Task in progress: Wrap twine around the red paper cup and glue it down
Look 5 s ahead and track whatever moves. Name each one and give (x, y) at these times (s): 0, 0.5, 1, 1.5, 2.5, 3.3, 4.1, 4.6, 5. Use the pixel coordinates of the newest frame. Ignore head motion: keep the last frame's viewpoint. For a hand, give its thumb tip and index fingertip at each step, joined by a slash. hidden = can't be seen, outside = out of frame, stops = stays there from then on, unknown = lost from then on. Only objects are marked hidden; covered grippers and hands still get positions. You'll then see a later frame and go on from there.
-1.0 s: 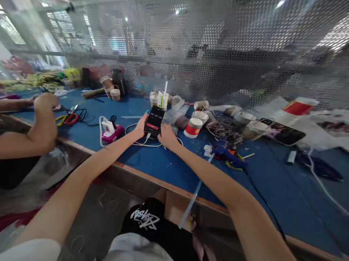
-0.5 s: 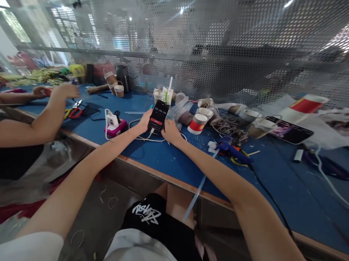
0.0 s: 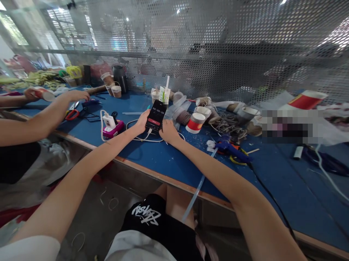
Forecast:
black smartphone: (156, 117) (156, 118) (145, 117) (148, 116) (157, 111) stops
blue hot glue gun: (231, 149) (231, 149) (231, 149) (231, 149) (230, 151) (288, 153) (303, 151) stops
left hand: (153, 108)/(151, 113) (152, 108)/(152, 113) (140, 106)/(143, 112) unknown
right hand: (156, 127)/(157, 121) (156, 128)/(158, 122) (155, 128)/(157, 122) (173, 126)/(168, 125) (238, 168)/(235, 162) (282, 174)/(280, 169) (235, 157)/(237, 148) (223, 158)/(226, 151) (240, 144)/(238, 147)

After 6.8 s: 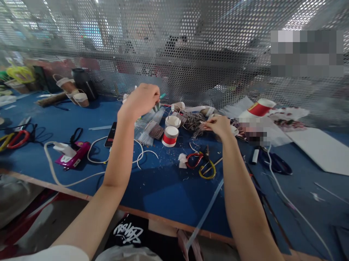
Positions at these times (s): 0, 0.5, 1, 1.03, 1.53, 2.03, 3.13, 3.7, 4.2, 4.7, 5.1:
left hand: (156, 95)/(158, 103) (191, 109)/(187, 116) (192, 122)/(191, 124) (192, 121)/(191, 125) (183, 120)/(182, 129) (171, 114)/(170, 118) (189, 128)/(191, 130) (190, 125)/(192, 130) (192, 126)/(192, 130) unknown

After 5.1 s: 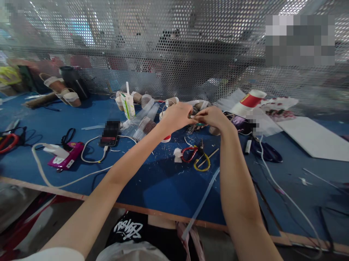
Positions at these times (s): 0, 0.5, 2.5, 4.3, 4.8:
red paper cup: (166, 138) (166, 138) (166, 138) (172, 138) (173, 141)
left hand: (194, 120)/(188, 114) (187, 123)/(186, 118) (177, 132)/(184, 133) (172, 141)/(179, 130) (169, 141)/(180, 129)
right hand: (194, 118)/(192, 121) (189, 122)/(186, 123) (195, 110)/(194, 113) unknown

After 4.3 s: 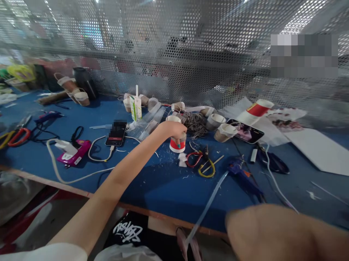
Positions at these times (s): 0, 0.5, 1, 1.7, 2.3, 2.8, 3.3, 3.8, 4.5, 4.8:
red paper cup: (178, 143) (179, 145) (179, 144) (200, 133) (200, 135) stops
taupe wrapped cup with lace trim: hidden hidden (161, 132) (164, 136) (165, 138) (165, 147) (162, 139) (166, 143) stops
short piece of grey twine: hidden hidden hidden hidden (175, 140) (175, 140) (176, 142) (167, 158) (163, 157) (162, 157)
left hand: (178, 145)/(185, 135) (175, 146)/(186, 134) (165, 130)/(162, 121) (165, 143)/(156, 119) (164, 146)/(165, 127) (164, 158)/(168, 135) (153, 143)/(168, 132) (156, 137)/(175, 132) (159, 153)/(168, 139) (158, 157)/(170, 145)

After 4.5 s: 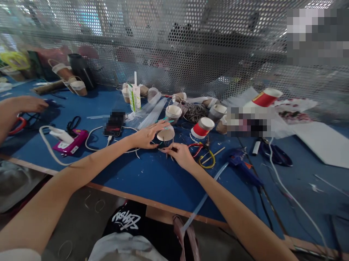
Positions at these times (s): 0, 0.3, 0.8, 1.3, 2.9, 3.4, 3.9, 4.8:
blue hot glue gun: (242, 165) (242, 165) (242, 165) (242, 165) (253, 158) (210, 152) (176, 147) (179, 147)
short piece of grey twine: (162, 147) (161, 148) (163, 146) (165, 145) (160, 143) (162, 142) (162, 140) (165, 142)
left hand: (159, 143)/(168, 129) (158, 148)/(170, 136) (159, 146)/(166, 137) (161, 155)/(169, 138) (156, 148)/(161, 135) (157, 149)/(162, 136) (157, 147)/(160, 134) (157, 145)/(159, 135)
right hand: (161, 148)/(167, 154) (160, 148)/(166, 153) (160, 148)/(167, 155) (158, 148)/(163, 154) (238, 155)/(233, 155) unknown

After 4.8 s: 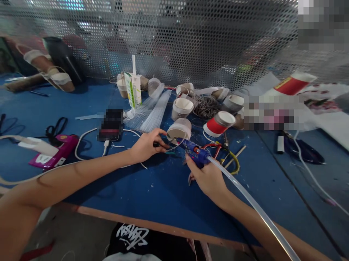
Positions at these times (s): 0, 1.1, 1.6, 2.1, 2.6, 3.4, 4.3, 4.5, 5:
right hand: (185, 154)/(187, 160) (184, 155)/(190, 165) (185, 157)/(188, 164) (184, 157)/(185, 161) (183, 156)/(188, 162) (181, 155)/(190, 167) (181, 156)/(187, 163) stops

